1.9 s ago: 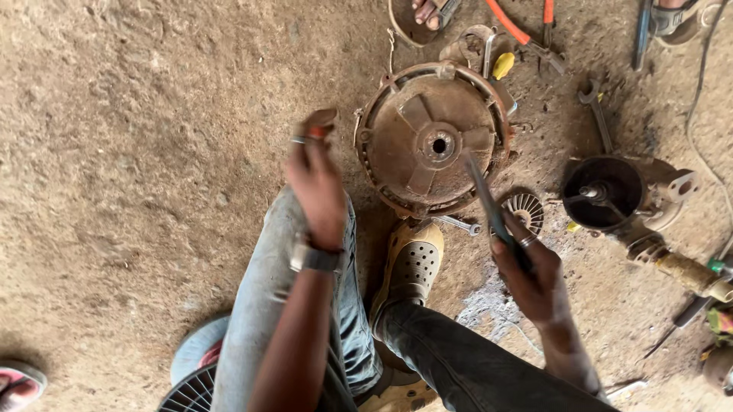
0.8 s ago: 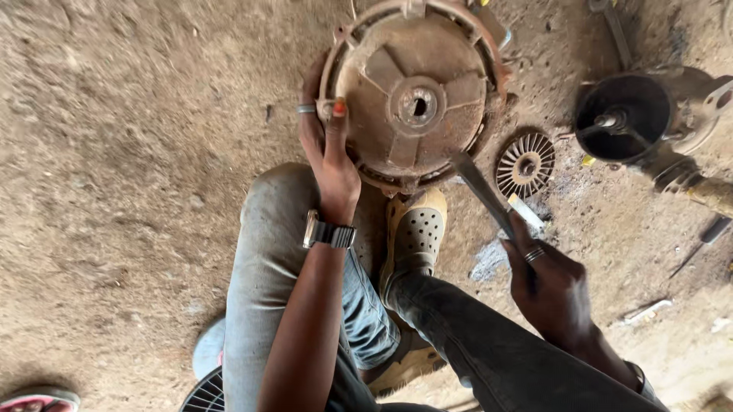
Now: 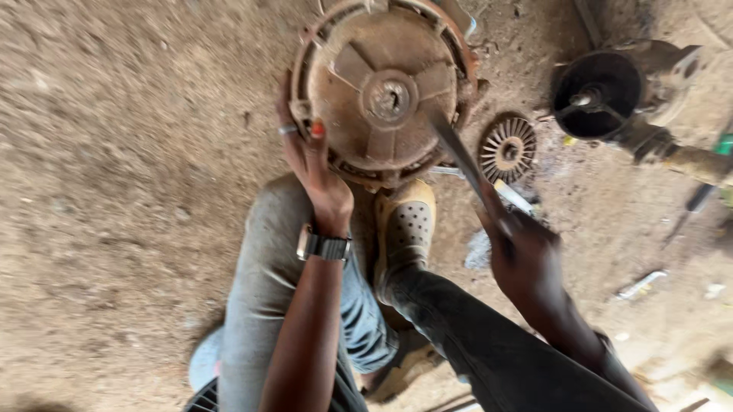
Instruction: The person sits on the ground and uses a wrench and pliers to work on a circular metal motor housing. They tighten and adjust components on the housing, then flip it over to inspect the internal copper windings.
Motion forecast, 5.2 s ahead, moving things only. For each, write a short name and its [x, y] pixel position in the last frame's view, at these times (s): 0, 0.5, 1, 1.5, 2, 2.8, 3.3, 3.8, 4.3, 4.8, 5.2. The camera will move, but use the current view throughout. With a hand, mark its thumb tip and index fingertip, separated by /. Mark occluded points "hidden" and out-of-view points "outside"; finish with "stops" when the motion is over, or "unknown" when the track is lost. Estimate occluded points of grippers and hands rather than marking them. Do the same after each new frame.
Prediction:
flat metal chisel: [470, 174] [465, 196] [469, 199] [461, 204] [438, 174] [445, 197] [453, 178] [458, 190] [436, 225] [451, 178] [460, 163]
left hand: [310, 127]/[281, 81] [302, 134]/[295, 87] [295, 126]/[279, 78] [292, 124]/[276, 72] [293, 129]/[281, 84] [299, 129]/[274, 76] [299, 127]/[273, 75] [298, 127]/[272, 71] [295, 129]/[276, 79] stops
right hand: [486, 221]/[491, 185] [481, 227]/[479, 192] [493, 241]/[485, 210] [481, 237]/[476, 212] [465, 226]/[459, 193] [446, 223]/[449, 188] [460, 222]/[458, 199] [461, 223]/[456, 212] [456, 253]/[454, 230] [479, 198]/[463, 178] [489, 199]/[467, 179]

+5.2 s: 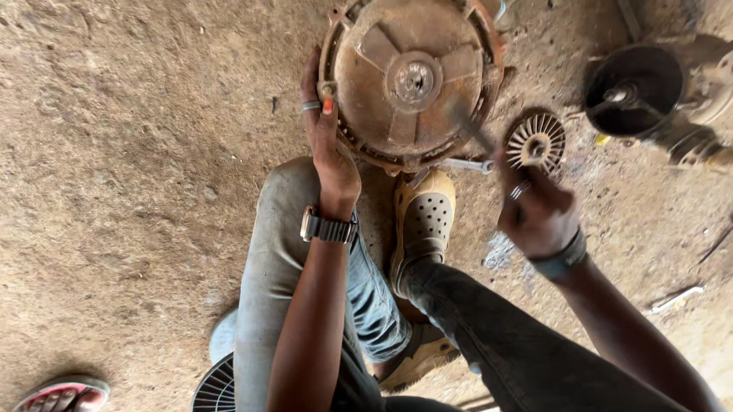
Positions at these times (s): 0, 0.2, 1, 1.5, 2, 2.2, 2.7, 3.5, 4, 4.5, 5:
rusty round motor housing: [410, 79] [411, 79] [412, 77] [412, 76] [411, 71] [411, 71] [410, 72] [407, 70] [404, 66] [401, 69] [397, 64]
flat metal chisel: [487, 147] [500, 141] [498, 150] [520, 123] [444, 167] [450, 153] [483, 185] [445, 150] [487, 138] [467, 117] [476, 134]
left hand: [328, 102]/[314, 55] [326, 102]/[311, 51] [327, 105]/[314, 55] [313, 104]/[311, 54] [317, 99]/[311, 47] [317, 103]/[314, 50] [319, 100]/[314, 47] [315, 101]/[313, 45] [313, 101]/[312, 45] [315, 101]/[308, 46] [316, 96]/[308, 42]
right hand: [516, 185]/[494, 163] [526, 167]/[500, 153] [528, 182]/[507, 149] [527, 170]/[521, 141] [469, 194]/[462, 171] [488, 185]/[464, 164] [514, 222]/[504, 196] [484, 192]/[474, 167] [508, 184]/[504, 147] [492, 167]/[477, 122] [505, 180]/[484, 135]

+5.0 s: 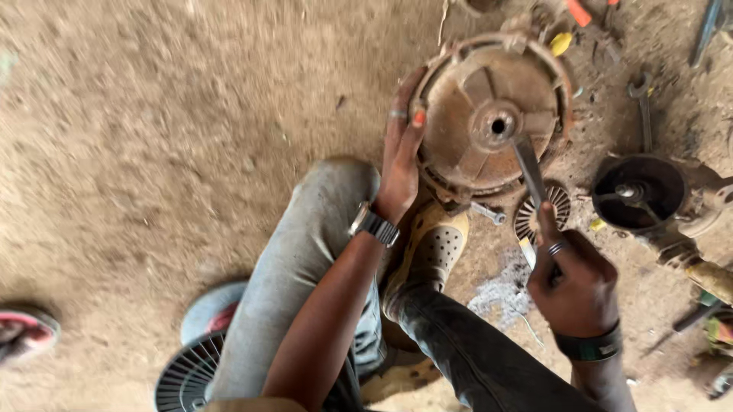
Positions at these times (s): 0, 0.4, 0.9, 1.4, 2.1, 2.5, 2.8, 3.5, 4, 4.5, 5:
flat metal chisel: [537, 197] [520, 214] [531, 211] [525, 207] [692, 238] [544, 188] [541, 187] [501, 229] [485, 235] [617, 217] [617, 193]
right hand: [549, 244]/[548, 201] [526, 253]/[529, 222] [553, 236]/[555, 211] [546, 240]/[545, 209] [600, 254]/[616, 228] [551, 242]/[558, 221] [538, 218]/[545, 199] [506, 259]/[516, 238] [512, 263]/[504, 252] [641, 257]/[638, 219] [642, 227]/[648, 200]

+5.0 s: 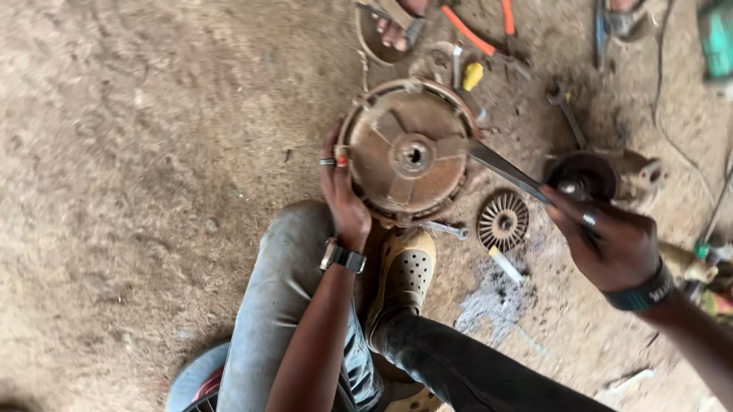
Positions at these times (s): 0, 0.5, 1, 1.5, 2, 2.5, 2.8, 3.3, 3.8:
rusty round motor housing: [409, 152] [409, 152] [402, 150] [402, 151] [401, 148] [400, 149] [402, 148] [386, 153] [392, 154]
flat metal chisel: [531, 190] [492, 155] [447, 127] [477, 161] [463, 137] [392, 153] [402, 169] [389, 216] [407, 206]
left hand: [340, 156]/[336, 123] [336, 159]/[333, 129] [333, 164]/[334, 130] [332, 154]/[334, 119] [321, 150]/[334, 115] [319, 170]/[334, 121] [319, 150]/[335, 124] [299, 167]/[321, 127] [280, 170]/[299, 130]
right hand: [560, 216]/[557, 192] [511, 178]/[490, 154] [497, 172]/[501, 161] [505, 185]/[488, 158] [504, 175]/[496, 150] [427, 195]/[412, 156] [430, 206]/[412, 170] [435, 264]/[400, 223] [441, 257]/[425, 205]

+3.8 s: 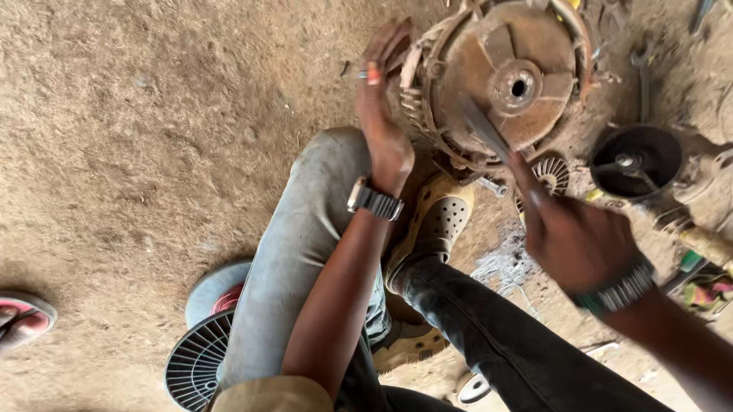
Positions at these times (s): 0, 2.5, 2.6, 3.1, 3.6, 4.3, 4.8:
rusty round motor housing: [504, 85] [514, 97] [517, 102] [514, 88] [520, 87] stops
flat metal chisel: [499, 149] [493, 190] [505, 189] [493, 159] [479, 171] [501, 181] [551, 159]
left hand: [373, 81]/[394, 38] [428, 139]/[425, 104] [423, 121]/[417, 85] [426, 82]/[430, 49] [435, 80]/[435, 41] [439, 83]/[441, 44] [442, 79]/[444, 41]
right hand: [525, 208]/[523, 151] [495, 221]/[508, 195] [514, 228]/[522, 207] [528, 215]/[517, 221] [473, 254]/[499, 249] [464, 275]/[483, 265] [620, 218]/[587, 228]

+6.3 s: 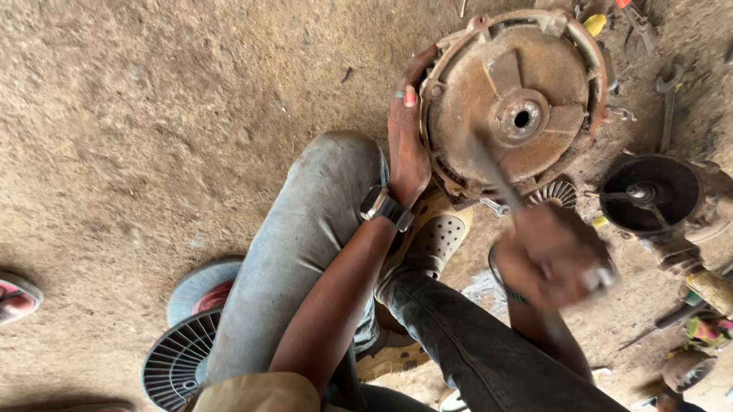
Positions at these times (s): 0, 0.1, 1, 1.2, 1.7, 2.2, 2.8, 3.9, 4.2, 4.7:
rusty round motor housing: [513, 109] [512, 108] [512, 109] [513, 109] [508, 112] [511, 113] [455, 114] [476, 117] [500, 116] [502, 112]
flat metal chisel: [510, 195] [487, 138] [489, 219] [456, 222] [440, 230] [481, 179] [399, 194] [434, 236] [468, 213] [487, 168]
left hand: [408, 100]/[427, 54] [407, 101]/[425, 55] [395, 88]/[414, 54] [394, 95]/[412, 60] [389, 99]/[405, 66] [389, 105]/[388, 76] [360, 94]/[366, 62] [379, 105]/[391, 76] [384, 93]/[409, 68] [376, 97]/[398, 69]
right hand: [554, 254]/[529, 257] [508, 224]/[493, 220] [474, 303]/[492, 316] [441, 295]/[453, 303] [435, 306]/[450, 306] [448, 281]/[459, 283] [388, 281]/[389, 264] [433, 294]/[432, 282] [462, 273]/[458, 260] [482, 251]/[489, 265]

